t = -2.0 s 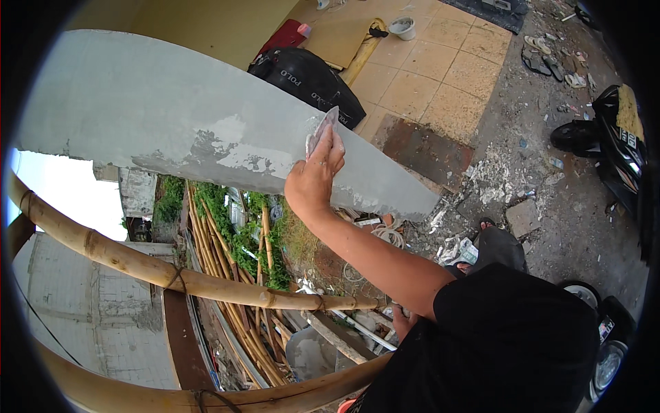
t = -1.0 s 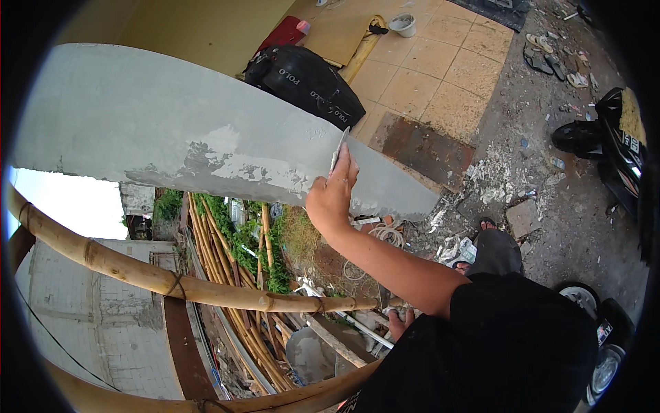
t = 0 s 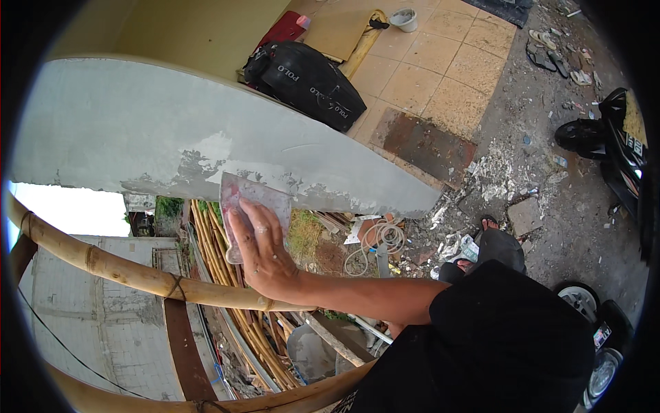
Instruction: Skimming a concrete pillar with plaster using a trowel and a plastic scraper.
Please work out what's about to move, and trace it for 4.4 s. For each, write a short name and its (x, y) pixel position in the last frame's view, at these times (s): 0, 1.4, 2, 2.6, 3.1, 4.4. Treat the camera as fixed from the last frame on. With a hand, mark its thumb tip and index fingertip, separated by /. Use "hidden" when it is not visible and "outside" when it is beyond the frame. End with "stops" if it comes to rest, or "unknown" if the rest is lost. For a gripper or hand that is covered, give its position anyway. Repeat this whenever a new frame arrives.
pink and white plastic scraper: (255, 210) (433, 122) (416, 143) (390, 110) (369, 137) (327, 50)
plaster-covered metal trowel: (384, 264) (415, 213) (417, 212) (373, 216) (323, 244) (272, 246)
left hand: (407, 311)/(398, 313) (406, 283)/(413, 295) (419, 282)/(422, 295) (387, 287)/(393, 296) (368, 299)/(380, 298) (368, 242)/(350, 242)
right hand: (253, 238)/(240, 205) (458, 129)/(453, 110) (447, 154)/(439, 148) (414, 113)/(399, 96) (388, 149)/(375, 139) (372, 93)/(363, 87)

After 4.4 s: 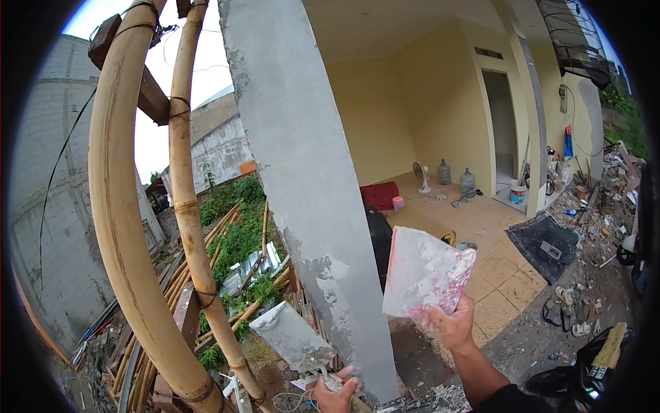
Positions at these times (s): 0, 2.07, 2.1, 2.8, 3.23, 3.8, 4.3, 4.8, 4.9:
pink and white plastic scraper: (426, 275) hidden hidden hidden (351, 64) (351, 79) (287, 171) (305, 181) (290, 210)
plaster-covered metal trowel: (292, 338) (325, 353) (325, 353) (329, 359) stops
left hand: (354, 378)/(341, 372) (362, 400)/(343, 388) (362, 401)/(344, 389) (362, 408)/(348, 397) (361, 410)/(352, 400) (363, 411)/(349, 405) (364, 411)/(351, 409) stops
right hand: (428, 304)/(427, 299) (330, 16)/(322, 15) (335, 20)/(328, 19) (344, 40)/(338, 33) (350, 61)/(341, 50) (358, 93)/(342, 80) (336, 166)/(318, 157) (348, 193)/(334, 184) (340, 207)/(324, 198)

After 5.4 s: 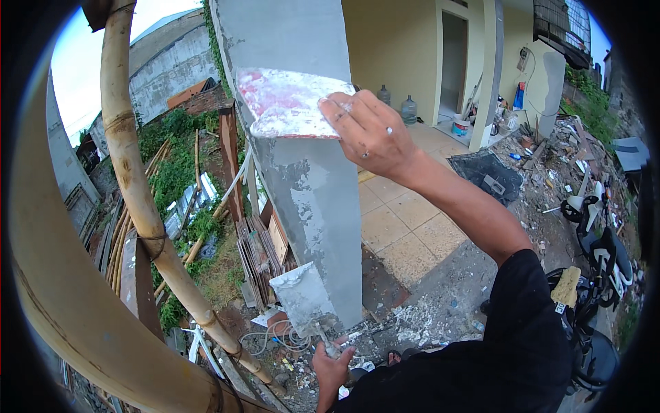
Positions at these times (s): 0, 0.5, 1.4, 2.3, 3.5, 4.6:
pink and white plastic scraper: (292, 103) (326, 97) (333, 153) (441, 257) (439, 225) (395, 223)
plaster-covered metal trowel: (303, 297) (303, 300) (297, 308) (378, 310) (376, 290) (292, 240)
left hand: (351, 348)/(340, 347) (350, 349)/(338, 350) (346, 356)/(334, 356) (357, 355)/(357, 369) (372, 340)/(372, 350) (371, 284)/(356, 292)
right hand: (347, 116)/(330, 99) (370, 122)/(358, 106) (368, 183)/(361, 166) (437, 261)/(437, 250) (450, 242)/(442, 229) (412, 229)/(406, 216)

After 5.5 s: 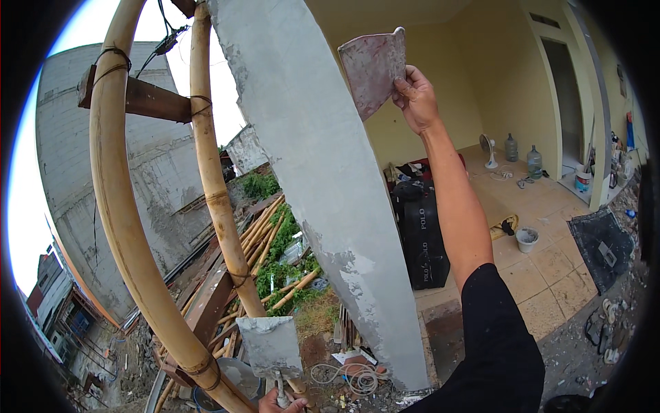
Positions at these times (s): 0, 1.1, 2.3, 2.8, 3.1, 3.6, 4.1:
pink and white plastic scraper: (372, 70) (412, 95) (397, 107) (416, 191) (418, 181) (423, 247) (435, 281)
plaster-covered metal trowel: (269, 346) (287, 350) (314, 350) (319, 352) stops
left hand: (303, 399)/(297, 397) (316, 401)/(308, 398) (332, 405)/(321, 405) stops
right hand: (395, 77)/(394, 71) (440, 106)/(438, 104) (423, 99)/(420, 97) (438, 186)/(439, 186) (454, 184)/(452, 184) (446, 251)/(446, 251) (465, 284)/(464, 281)

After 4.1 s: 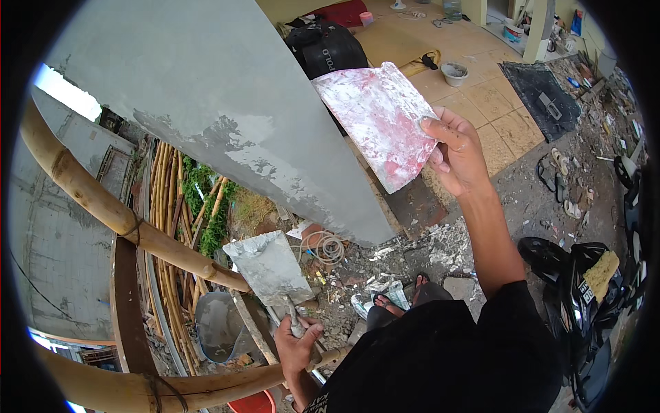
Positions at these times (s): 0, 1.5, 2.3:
pink and white plastic scraper: (377, 123) (385, 160) (388, 159)
right hand: (426, 121)/(422, 117) (415, 161)/(412, 157) (403, 161)/(404, 161)

